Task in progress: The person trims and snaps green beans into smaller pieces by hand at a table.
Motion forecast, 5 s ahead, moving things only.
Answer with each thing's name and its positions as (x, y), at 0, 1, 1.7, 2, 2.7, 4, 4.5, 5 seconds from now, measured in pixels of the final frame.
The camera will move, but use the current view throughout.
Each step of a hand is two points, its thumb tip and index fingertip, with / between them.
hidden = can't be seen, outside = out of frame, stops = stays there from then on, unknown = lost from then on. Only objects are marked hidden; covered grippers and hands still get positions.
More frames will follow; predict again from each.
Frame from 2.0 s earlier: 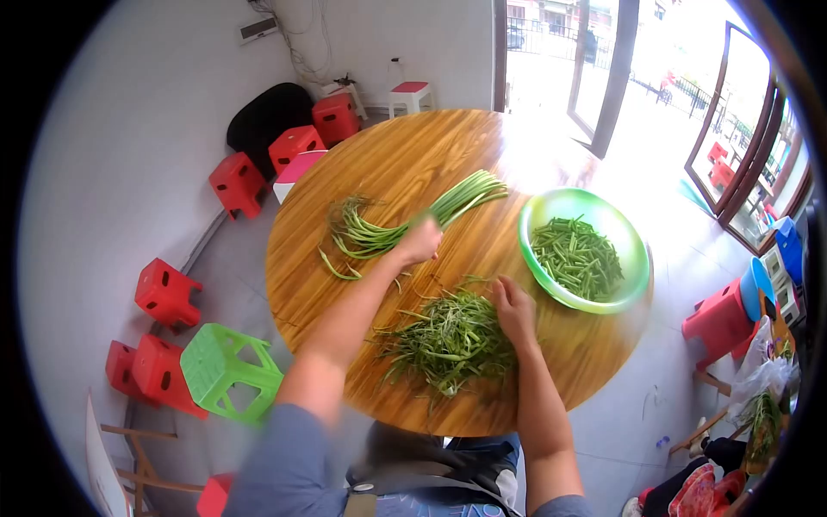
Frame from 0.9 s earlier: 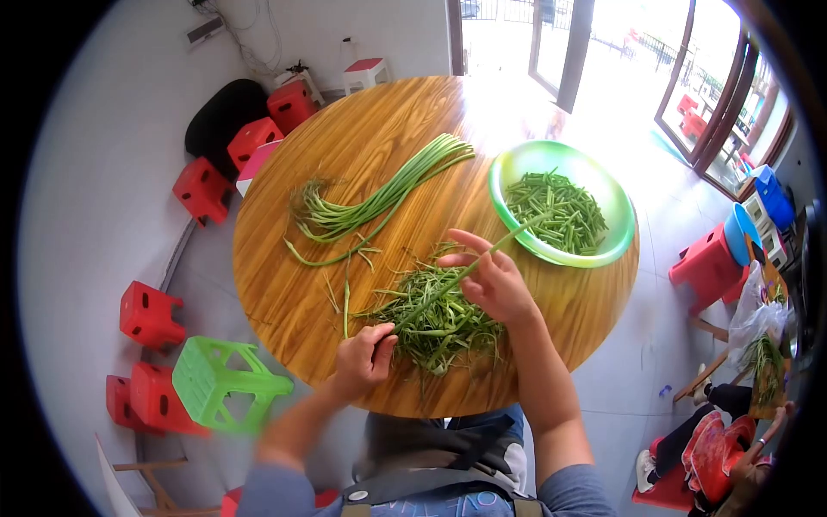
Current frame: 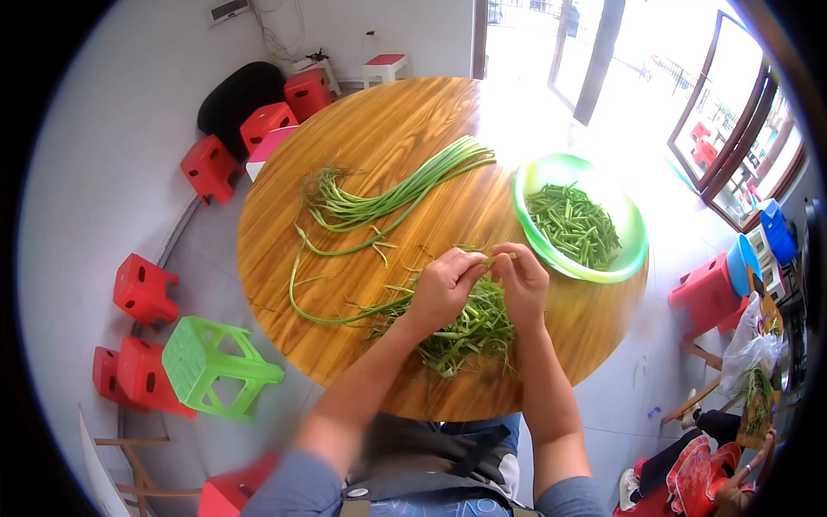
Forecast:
long green bean stalk: (351, 318) (345, 318) (343, 321) (345, 321) (353, 330) (340, 353) (361, 343) (372, 319)
left hand: (482, 268)/(482, 256) (472, 273)/(473, 270) (475, 275)/(477, 264) (467, 267)/(478, 269) (465, 261)/(475, 255) (454, 258)/(460, 245) (478, 279)/(476, 273) (484, 304)/(486, 296)
right hand: (497, 257)/(496, 249) (495, 253)/(486, 252) (484, 259)/(488, 242) (486, 258)/(484, 253) (565, 229)/(566, 225) (467, 291)/(465, 273) (503, 254)/(498, 250) (481, 274)/(474, 275)

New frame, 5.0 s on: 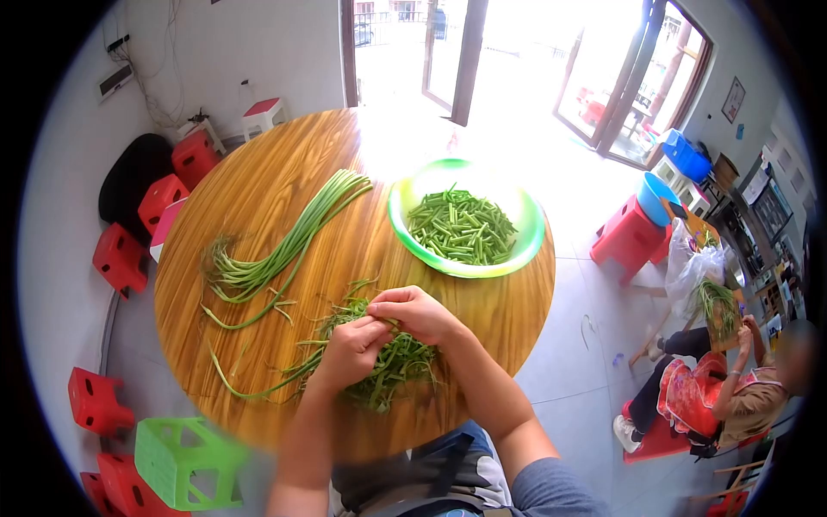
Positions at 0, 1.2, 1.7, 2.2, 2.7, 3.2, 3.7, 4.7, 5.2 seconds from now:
long green bean stalk: (289, 381) (292, 396) (292, 387) (294, 393) (287, 403) (278, 406) (286, 409) (345, 328) (348, 327)
left hand: (386, 335)/(387, 327) (373, 315)/(379, 306) (369, 313)/(371, 305) (367, 312)/(377, 313) (354, 308)/(367, 308) (340, 300)/(352, 291) (362, 306)/(374, 307) (347, 300)/(356, 290) (348, 300)/(356, 293)
right hand: (375, 307)/(370, 310) (380, 298)/(376, 286) (383, 289)/(381, 285) (381, 290)/(377, 283) (360, 318)/(354, 306) (388, 298)/(388, 289) (378, 298)/(375, 284) (367, 303)/(371, 269) (365, 304)/(361, 290)

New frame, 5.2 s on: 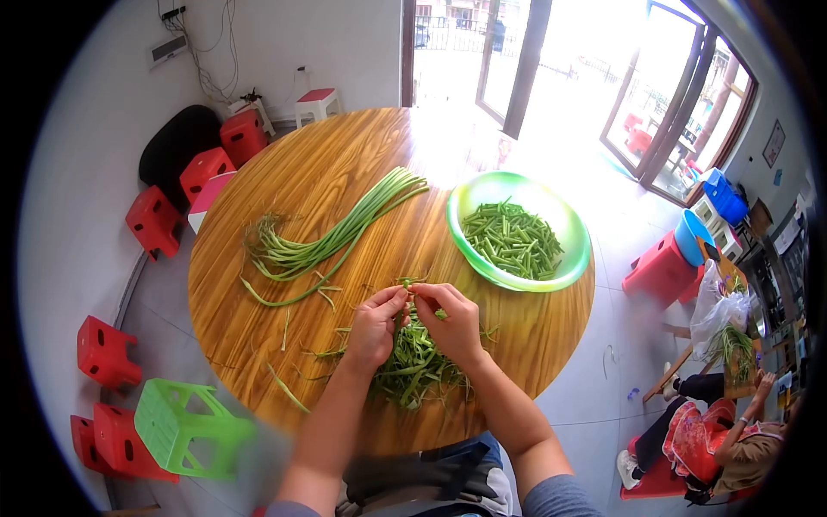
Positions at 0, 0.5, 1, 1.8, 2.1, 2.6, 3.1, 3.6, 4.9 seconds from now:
long green bean stalk: (398, 321) (374, 295) (417, 308) (406, 313) (413, 308) (398, 295) (426, 306) (395, 311) (424, 301)
left hand: (402, 294)/(410, 289) (366, 279)/(379, 271) (420, 310)/(435, 306) (413, 304)/(420, 319) (412, 303)/(418, 319) (391, 290)/(409, 290) (423, 306)/(435, 306) (393, 287)/(404, 286) (417, 307)/(433, 310)
right hand: (419, 300)/(418, 286) (468, 366)/(459, 365) (433, 288)/(427, 283) (417, 308)/(413, 296) (425, 301)/(425, 293) (447, 283)/(447, 271) (433, 290)/(433, 283) (406, 330)/(414, 323) (436, 289)/(434, 284)

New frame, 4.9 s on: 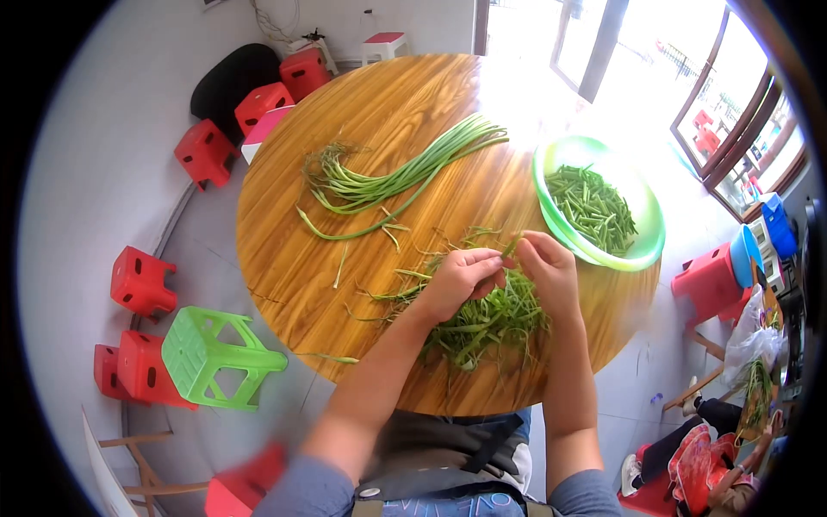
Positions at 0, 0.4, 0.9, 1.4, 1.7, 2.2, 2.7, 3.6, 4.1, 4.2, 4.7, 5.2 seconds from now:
long green bean stalk: (504, 256) (505, 260) (476, 272) (452, 303) (475, 281) (463, 296) (458, 254) (476, 301) (471, 274) (481, 275) (496, 286) (454, 244)
left hand: (496, 260)/(511, 266) (500, 261)/(511, 274) (486, 265)/(488, 281) (463, 263)/(486, 266) (477, 276)/(495, 274) (465, 260)/(485, 259) (454, 254)/(477, 248) (488, 289)/(492, 308) (470, 271)/(496, 271) (477, 277)/(500, 276) (494, 290)/(505, 296) (449, 250)/(470, 254)
right hand: (520, 244)/(517, 239) (521, 241)/(518, 237) (489, 275)/(489, 262) (541, 267)/(540, 257) (526, 256)/(532, 235) (490, 290)/(492, 282) (515, 319)/(511, 300) (483, 301)/(484, 291) (539, 279)/(545, 270) (574, 245)/(586, 233) (520, 267)/(525, 264) (487, 339)/(483, 333)

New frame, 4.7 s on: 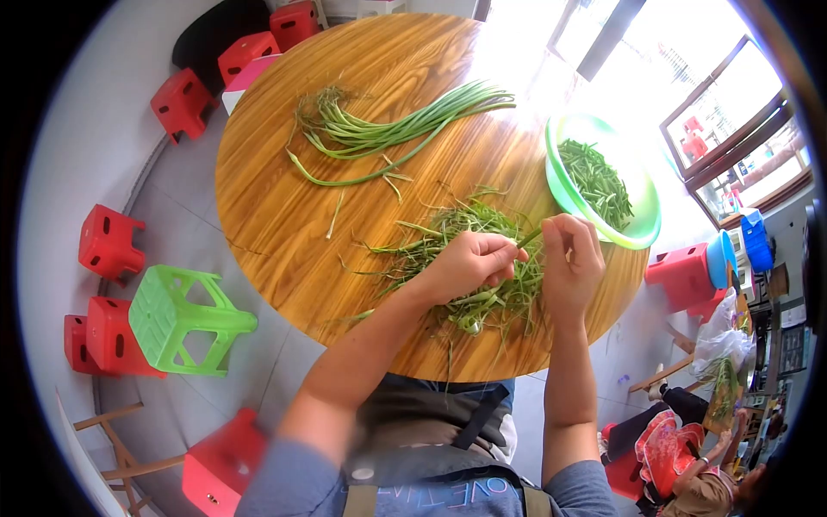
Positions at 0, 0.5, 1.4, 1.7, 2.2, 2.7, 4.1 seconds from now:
long green bean stalk: (519, 246) (477, 197) (509, 244) (503, 251) (497, 214) (478, 203) (510, 233)
left hand: (516, 249)/(524, 258) (472, 203)/(493, 209) (505, 245)/(510, 257) (503, 245)/(509, 259) (494, 215)/(513, 228) (473, 202)/(490, 208) (503, 236)/(509, 242)
right hand: (547, 228)/(553, 225) (505, 301)/(503, 294) (524, 241)/(527, 231) (505, 265)/(508, 251) (537, 272)/(543, 267) (542, 253)/(547, 231) (533, 216)/(535, 214)

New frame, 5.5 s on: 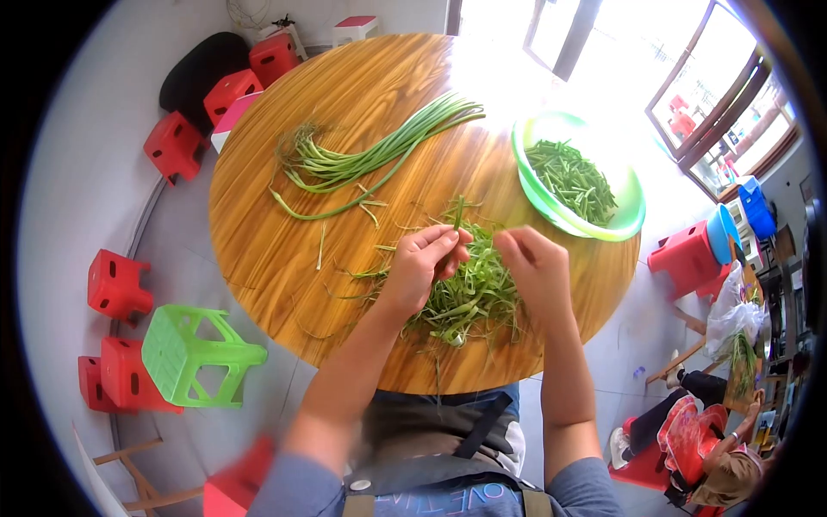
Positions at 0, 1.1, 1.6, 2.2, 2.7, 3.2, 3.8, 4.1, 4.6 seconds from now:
long green bean stalk: (457, 222) (474, 244) (452, 216) (469, 240) (442, 244) (406, 225) (405, 227) (420, 232) (452, 242)
left hand: (450, 233)/(465, 237) (475, 253)/(487, 259) (453, 238)/(462, 239) (461, 252)/(467, 259) (442, 238)/(453, 246) (435, 226)/(430, 200) (429, 216)/(441, 229) (449, 228)/(449, 228) (466, 249)/(468, 246)
right hand: (499, 242)/(501, 240) (485, 226)/(473, 230) (487, 218)/(488, 209) (489, 223)/(476, 219) (459, 248)/(458, 233) (491, 230)/(475, 236) (505, 224)/(494, 225) (573, 186)/(560, 173) (465, 235)/(467, 226)

